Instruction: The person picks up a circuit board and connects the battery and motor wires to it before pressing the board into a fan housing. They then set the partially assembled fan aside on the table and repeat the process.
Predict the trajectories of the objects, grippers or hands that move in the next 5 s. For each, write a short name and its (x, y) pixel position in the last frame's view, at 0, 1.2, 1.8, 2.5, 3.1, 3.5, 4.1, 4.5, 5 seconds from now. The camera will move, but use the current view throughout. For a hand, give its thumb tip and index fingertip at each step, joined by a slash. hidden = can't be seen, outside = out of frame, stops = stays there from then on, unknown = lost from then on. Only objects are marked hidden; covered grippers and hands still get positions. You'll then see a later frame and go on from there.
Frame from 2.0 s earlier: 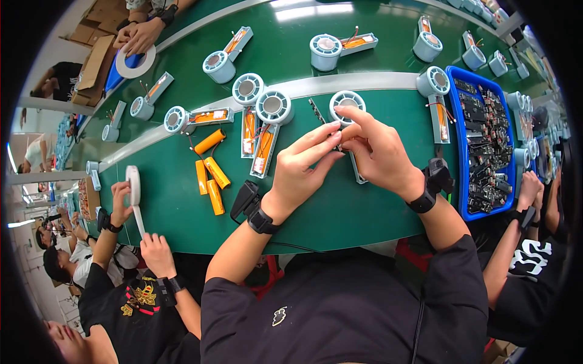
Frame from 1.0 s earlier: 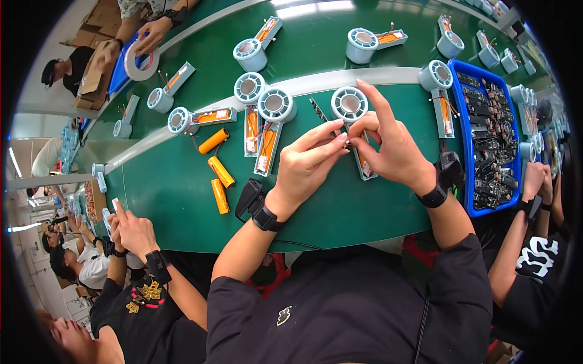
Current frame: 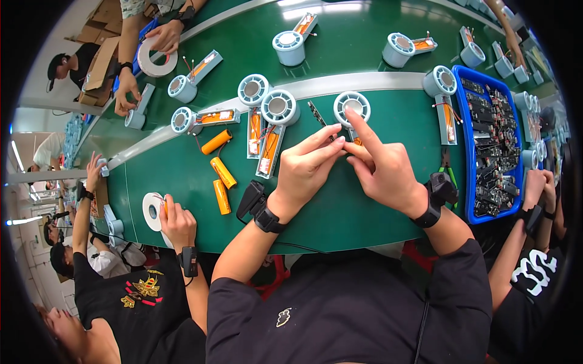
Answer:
light blue fan housing with battery: (353, 120) (368, 178) (348, 167) (349, 167) (346, 163) (347, 162) (344, 165) (338, 161) (335, 160)
narrow black circuit board: (322, 121) (379, 159) (364, 164) (375, 169) (372, 161) (373, 163) (372, 167) (368, 167) (353, 165)
light blue fan housing with battery: (294, 41) (294, 41) (294, 41) (381, 27) (415, 113) (423, 106) stops
light blue fan housing with battery: (190, 79) (190, 79) (190, 79) (190, 79) (190, 79) (280, 49) (396, 100) (395, 87) (395, 87)
left hand: (339, 150)/(345, 137) (366, 157)/(373, 148) (346, 160)/(348, 154) (340, 160)/(341, 151) (345, 161)/(351, 153) (341, 161)/(348, 155) (341, 162)/(347, 155) (341, 161)/(338, 159) (339, 163)/(341, 161)
right hand: (355, 155)/(351, 104) (392, 162)/(396, 153) (365, 167)/(360, 152) (366, 42)/(372, 19) (406, 105)/(393, 71) (285, 63)/(268, 37) (367, 85)/(378, 65) (367, 172)/(368, 150) (369, 168)/(363, 153)

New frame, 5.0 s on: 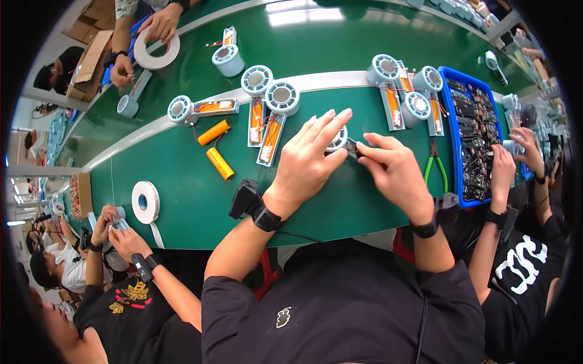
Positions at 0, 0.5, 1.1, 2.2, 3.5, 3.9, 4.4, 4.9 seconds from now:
light blue fan housing with battery: (343, 144) (355, 128) (330, 33) (463, 53) stops
narrow black circuit board: (356, 150) (379, 146) (348, 30) (475, 56) stops
narrow black circuit board: hidden hidden hidden hidden (323, 130) (327, 135) (336, 145) (316, 141)
left hand: (337, 153)/(340, 150) (331, 130)/(336, 129) (313, 34)/(307, 20) (320, 127)/(354, 119) (318, 135)/(325, 113) (326, 143)/(329, 125) (337, 150)/(340, 139) (329, 140)/(324, 124)
right hand: (366, 158)/(359, 144) (378, 169)/(381, 141) (376, 186)/(375, 173) (454, 97)/(456, 92) (335, 133)/(329, 125) (339, 135)/(336, 130) (348, 140)/(357, 135) (362, 150)/(375, 143)

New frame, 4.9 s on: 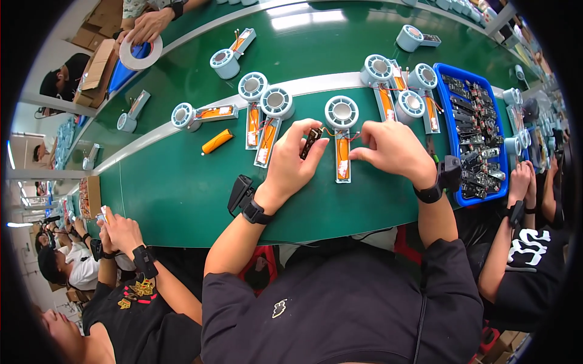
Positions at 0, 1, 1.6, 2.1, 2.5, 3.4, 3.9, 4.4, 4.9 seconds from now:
narrow black circuit board: (311, 143) (325, 137) (331, 144) (333, 150) (333, 152) (327, 151) (329, 151) (319, 141) (316, 124)
left hand: (323, 141)/(318, 126) (324, 145)/(327, 124) (328, 151)/(333, 130) (331, 157)/(334, 137) (332, 157)/(335, 140) (325, 155)/(333, 136) (324, 157)/(332, 138) (324, 159)/(333, 143) (325, 155)/(335, 141)
right hand: (357, 150)/(370, 143) (347, 128)/(345, 121) (343, 138)/(339, 135) (345, 146)/(340, 141) (340, 154)/(334, 147) (347, 145)/(343, 141) (341, 150)/(340, 147) (345, 157)/(350, 149) (343, 152)/(337, 137)

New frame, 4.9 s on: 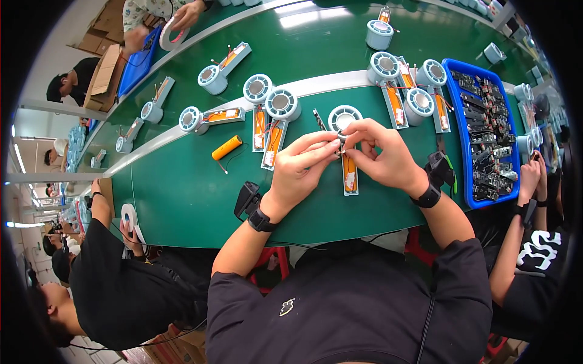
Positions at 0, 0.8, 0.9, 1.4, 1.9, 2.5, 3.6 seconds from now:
light blue fan housing with battery: (347, 136) (347, 136) (347, 136) (346, 144) (341, 144) (340, 144) (362, 186)
narrow black circuit board: (323, 126) (314, 120) (317, 120) (315, 120) (327, 129) (334, 144) hidden
light blue fan housing with battery: (381, 29) (381, 29) (381, 29) (415, 32) (354, 49) (357, 84) (365, 85)
light blue fan housing with battery: (221, 71) (221, 71) (221, 71) (221, 71) (221, 71) (221, 71) (283, 109)
left hand: (332, 157)/(343, 143) (332, 153)/(339, 142) (332, 155)/(339, 145) (335, 160)/(340, 143) (358, 193)/(363, 164) (358, 200)/(356, 180) (375, 214)/(371, 192)
right hand: (351, 154)/(345, 139) (351, 156)/(334, 134) (350, 160)/(331, 143) (400, 18)/(407, 3) (365, 70)/(359, 44) (374, 91)/(348, 67) (298, 144)/(273, 139)

